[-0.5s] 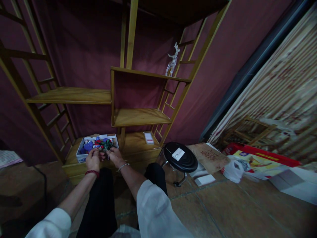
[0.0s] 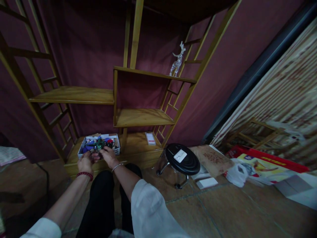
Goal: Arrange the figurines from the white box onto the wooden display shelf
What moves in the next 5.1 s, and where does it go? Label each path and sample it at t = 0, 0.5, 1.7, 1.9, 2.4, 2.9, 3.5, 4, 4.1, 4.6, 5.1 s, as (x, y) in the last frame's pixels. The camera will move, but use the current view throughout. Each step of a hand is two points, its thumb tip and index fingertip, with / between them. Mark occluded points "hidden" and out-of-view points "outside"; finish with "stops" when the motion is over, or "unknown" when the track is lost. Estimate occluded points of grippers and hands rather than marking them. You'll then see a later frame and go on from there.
green and bronze figurine: (98, 145) (101, 146) (105, 148) (106, 148) (110, 150) (112, 152) (114, 149) (117, 148) stops
left hand: (91, 153)/(92, 152) (97, 155)/(96, 154) (104, 154)/(100, 152) (104, 152)/(102, 153) (109, 156)/(105, 156) (109, 155)/(105, 153) (111, 153)/(106, 146) (116, 153)/(110, 146) (116, 153)/(110, 146) (115, 153)/(111, 143) (113, 149)/(110, 142)

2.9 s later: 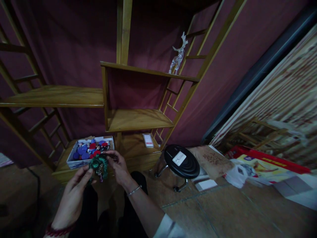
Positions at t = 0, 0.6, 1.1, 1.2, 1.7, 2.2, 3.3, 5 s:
green and bronze figurine: (99, 165) (101, 162) (105, 160) (106, 161) (105, 160) (104, 161) (101, 170) (129, 151)
left hand: (94, 171)/(91, 166) (96, 169)/(92, 158) (103, 167)/(98, 157) (103, 167)/(97, 157) (101, 167)/(98, 154) (98, 164)/(97, 153) (97, 172)/(99, 160) unknown
right hand: (106, 158)/(106, 154) (110, 159)/(111, 152) (114, 157)/(115, 150) (114, 157)/(115, 150) (114, 156)/(114, 149) (114, 160)/(112, 151) (106, 177)/(109, 162) (136, 149)/(137, 143)

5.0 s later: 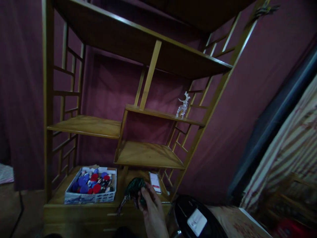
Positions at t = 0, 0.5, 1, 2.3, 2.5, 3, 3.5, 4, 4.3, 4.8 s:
green and bronze figurine: (135, 190) (136, 185) (137, 183) (143, 170) (148, 166) (164, 154) (176, 131) (185, 106) (182, 100) (174, 97)
right hand: (143, 188)/(144, 182) (144, 182)/(145, 179) (146, 182)/(147, 178) (150, 174)/(147, 167) (152, 172)/(151, 162) (165, 155)/(162, 150) (177, 131)/(174, 128) (186, 107)/(183, 108) (183, 99)/(181, 101) (175, 97)/(176, 96)

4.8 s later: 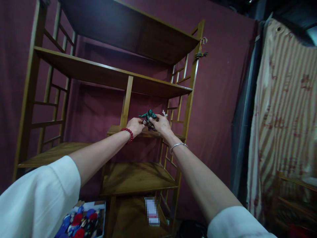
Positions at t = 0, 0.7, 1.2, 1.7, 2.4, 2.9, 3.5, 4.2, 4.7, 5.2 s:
green and bronze figurine: (149, 119) (147, 120) (145, 121) (144, 122) stops
left hand: (146, 126)/(145, 125) (141, 125)/(141, 122) (142, 126)/(140, 124) (141, 127)/(138, 127) (140, 127)/(136, 127) (139, 126)/(135, 126) (138, 126)/(136, 126) stops
right hand: (150, 119)/(152, 117) (148, 122)/(149, 117) (147, 123)/(147, 118) (146, 124)/(146, 119) (146, 126)/(146, 124) (145, 127)/(145, 125) stops

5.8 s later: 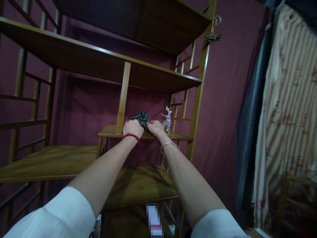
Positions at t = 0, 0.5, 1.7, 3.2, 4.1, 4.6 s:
left hand: (139, 125)/(137, 126) (140, 126)/(138, 125) (126, 201)/(131, 188) outside outside outside
right hand: (148, 124)/(147, 126) (153, 125)/(151, 123) (138, 181)/(132, 169) outside outside outside

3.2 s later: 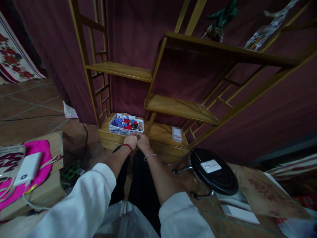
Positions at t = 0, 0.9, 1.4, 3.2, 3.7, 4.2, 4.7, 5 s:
left hand: (137, 139)/(139, 138) (130, 131)/(131, 129) (132, 130)/(130, 130) (129, 126)/(130, 126) (129, 127)/(130, 126) (128, 124)/(130, 124) stops
right hand: (138, 137)/(135, 137) (136, 133)/(134, 129) (136, 136)/(135, 130) (134, 128)/(133, 128) (132, 128)/(130, 128) (131, 125)/(129, 124) stops

